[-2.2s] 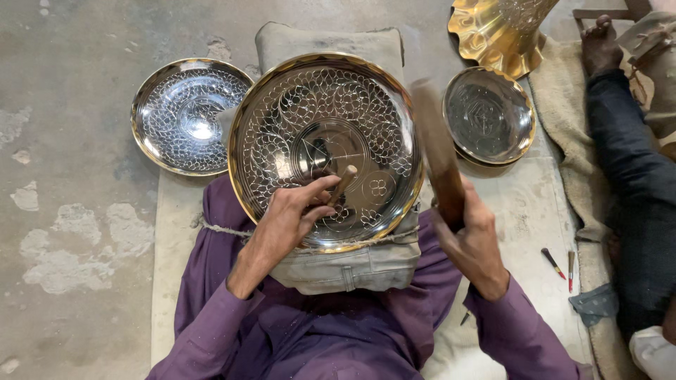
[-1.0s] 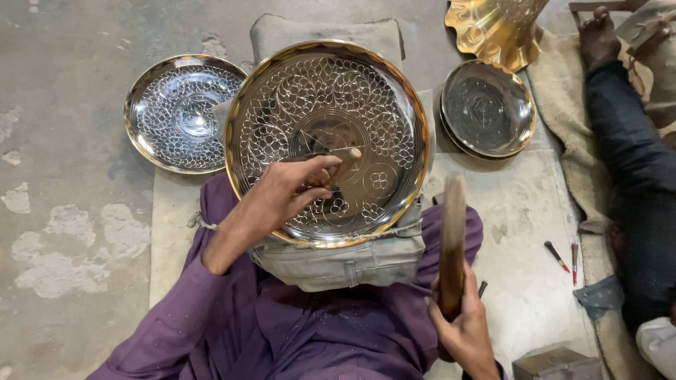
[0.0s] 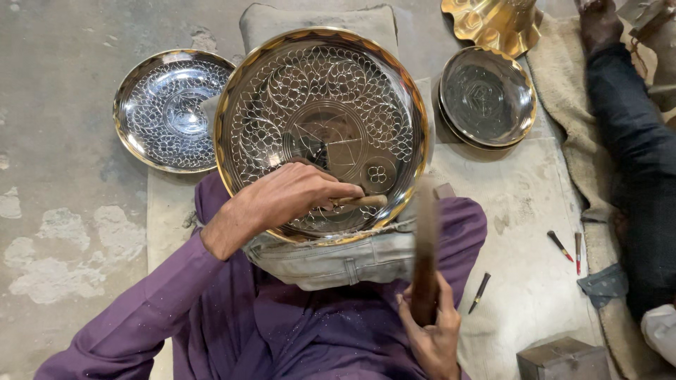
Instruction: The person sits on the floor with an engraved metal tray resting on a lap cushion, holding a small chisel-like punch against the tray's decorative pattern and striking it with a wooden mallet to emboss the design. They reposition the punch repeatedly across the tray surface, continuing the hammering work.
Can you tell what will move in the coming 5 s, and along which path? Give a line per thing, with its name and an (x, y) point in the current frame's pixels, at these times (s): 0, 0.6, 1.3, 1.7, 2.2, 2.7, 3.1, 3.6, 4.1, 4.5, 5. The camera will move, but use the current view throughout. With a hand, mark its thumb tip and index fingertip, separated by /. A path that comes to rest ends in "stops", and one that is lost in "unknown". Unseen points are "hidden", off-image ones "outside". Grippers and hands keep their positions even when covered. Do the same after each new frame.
wooden mallet stick: (425, 259) (414, 203) (382, 144) (374, 101) (414, 164) (441, 213) (421, 249) (446, 171) (378, 95) (394, 116) (396, 110)
small chisel-like punch: (362, 202) (352, 182) (316, 166) (303, 171) (338, 176) (358, 196) (358, 187) (309, 156) (304, 160) (303, 161) (313, 156)
left hand: (335, 201)/(362, 186) (322, 200)/(346, 169) (311, 191)/(311, 156) (310, 194)/(302, 164) (324, 203)/(333, 167) (314, 214)/(354, 184) (329, 193)/(358, 181) (320, 178)/(309, 147) (318, 179)/(302, 150) (319, 179)/(301, 151) (321, 179)/(310, 147)
right hand: (402, 294)/(426, 271) (437, 258)/(449, 214) (440, 168)/(403, 113) (438, 157)/(410, 99) (450, 223)/(452, 176) (428, 266)/(448, 236) (421, 303)/(440, 266) (460, 218)/(469, 173) (437, 133)/(413, 85) (441, 127)/(411, 88) (446, 137)/(424, 91)

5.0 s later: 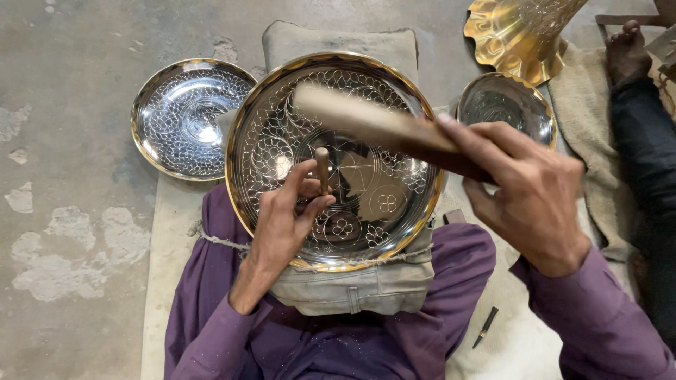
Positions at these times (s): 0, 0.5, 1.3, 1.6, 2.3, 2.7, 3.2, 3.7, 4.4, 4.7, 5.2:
wooden mallet stick: (412, 135) (465, 160) (552, 236) (436, 162) (425, 172) (423, 173) (424, 171) (416, 168) (407, 181) (444, 186) (470, 204)
small chisel-like punch: (323, 173) (364, 184) (307, 188) (327, 194) (328, 195) (326, 196) (327, 195) (327, 196) (340, 206) (349, 210) (352, 211)
left hand: (330, 197)/(321, 164) (342, 208)/(364, 175) (320, 222)/(302, 176) (331, 221)/(324, 186) (327, 218)/(326, 185) (324, 217)/(324, 184) (329, 220)/(321, 185) (327, 223)/(323, 189) (335, 232)/(336, 195) (337, 239)/(347, 205) (342, 240)/(350, 201)
right hand: (462, 167)/(442, 119) (482, 202)/(494, 158) (424, 266)/(441, 248) (433, 247)/(443, 202) (458, 185)/(433, 143) (453, 179)/(421, 143) (451, 181)/(418, 143) (447, 183)/(420, 139) (454, 219)/(431, 158) (454, 247)/(459, 187) (466, 265)/(481, 210)

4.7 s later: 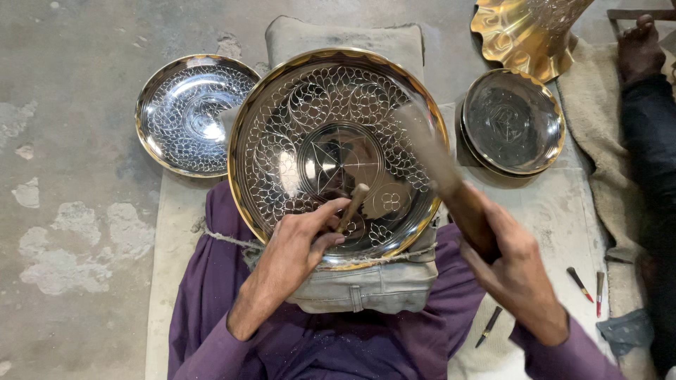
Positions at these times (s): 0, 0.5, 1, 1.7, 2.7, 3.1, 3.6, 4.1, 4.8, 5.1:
wooden mallet stick: (449, 185) (474, 204) (468, 228) (500, 286) (419, 209) (408, 150) (364, 158) (398, 163) (388, 145) (391, 133)
small chisel-like punch: (352, 208) (355, 209) (367, 219) (342, 191) (351, 209) (330, 197) (311, 200) (334, 196) stops
left hand: (340, 237)/(350, 203) (345, 239)/(353, 199) (346, 246)/(364, 210) (329, 219)/(338, 181) (336, 233)/(349, 194) (326, 224)/(329, 192) (322, 226)/(307, 194) (335, 224)/(333, 190) stops
right hand: (458, 247)/(463, 186) (470, 264)/(486, 210) (460, 289)/(470, 232) (467, 322)/(495, 285) (463, 257)/(456, 204) (451, 216)/(444, 149) (423, 188)/(394, 140) (457, 204)/(429, 148) (457, 193)/(436, 136) (441, 201)/(433, 140)

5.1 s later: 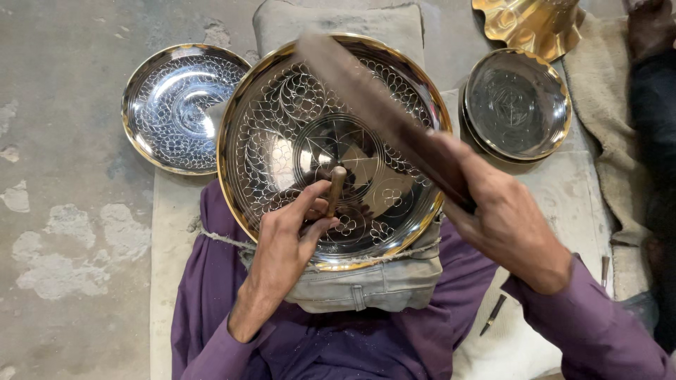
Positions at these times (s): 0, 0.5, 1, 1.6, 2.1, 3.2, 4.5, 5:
wooden mallet stick: (391, 125) (402, 128) (421, 206) (498, 266) (444, 175) (405, 143) (442, 170) (490, 226)
small chisel-like punch: (335, 192) (341, 196) (359, 206) (376, 233) (345, 198) (334, 198) (349, 203) (369, 221)
left hand: (333, 221)/(333, 185) (335, 223)/(337, 187) (343, 233)/(357, 197) (338, 238)/(373, 218) (333, 228)/(340, 190) (334, 229)/(330, 191) (338, 232)/(343, 194) (346, 244)/(368, 206)
right hand: (444, 195)/(436, 131) (442, 202)/(439, 138) (462, 267)/(458, 213) (455, 304)/(483, 276) (462, 238)/(464, 182) (445, 199)/(442, 135) (468, 229)/(472, 167) (461, 281)/(488, 240)

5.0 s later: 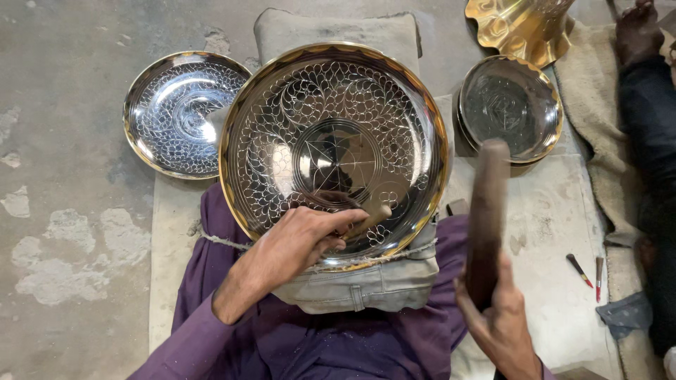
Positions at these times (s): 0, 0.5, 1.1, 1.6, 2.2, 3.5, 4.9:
wooden mallet stick: (486, 227) (429, 283) (469, 212) (440, 191) (397, 154) (366, 143) (424, 163)
small chisel-like punch: (368, 223) (369, 249) (353, 212) (347, 209) (305, 204) (317, 204) (315, 209)
left hand: (344, 246)/(366, 208) (348, 249)/(377, 235) (337, 238)/(352, 197) (332, 237)/(344, 202) (320, 232)/(301, 199) (327, 231)/(317, 197) (328, 231)/(311, 199)
right hand: (458, 282)/(484, 241) (434, 335)/(446, 290) (457, 272)/(483, 225) (461, 245)/(457, 190) (436, 160)/(401, 133) (433, 177)/(399, 124) (448, 165)/(405, 142)

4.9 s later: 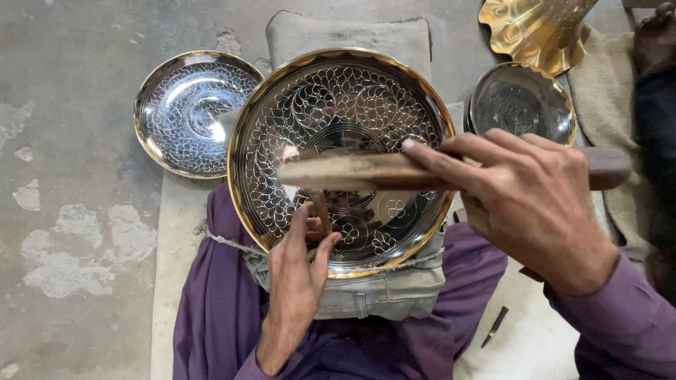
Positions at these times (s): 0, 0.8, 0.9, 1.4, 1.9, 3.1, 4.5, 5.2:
wooden mallet stick: (433, 171) (443, 179) (426, 209) (446, 256) (443, 216) (424, 149) (464, 287) (473, 240)
small chisel-like punch: (321, 212) (356, 211) (361, 214) (378, 223) (319, 209) (346, 214) (385, 252) (342, 209)
left hand: (333, 235)/(317, 202) (346, 239)/(351, 199) (349, 243)/(358, 205) (343, 238)/(377, 212) (332, 237)/(312, 203) (343, 244)/(343, 205) (351, 267)/(381, 245) (336, 241)/(340, 205)
right hand: (457, 173)/(414, 149) (462, 225)/(472, 170) (471, 255)/(456, 203) (467, 298)/(476, 255) (480, 245)/(475, 201) (462, 212)/(452, 148) (457, 334)/(473, 286) (484, 283)/(495, 234)

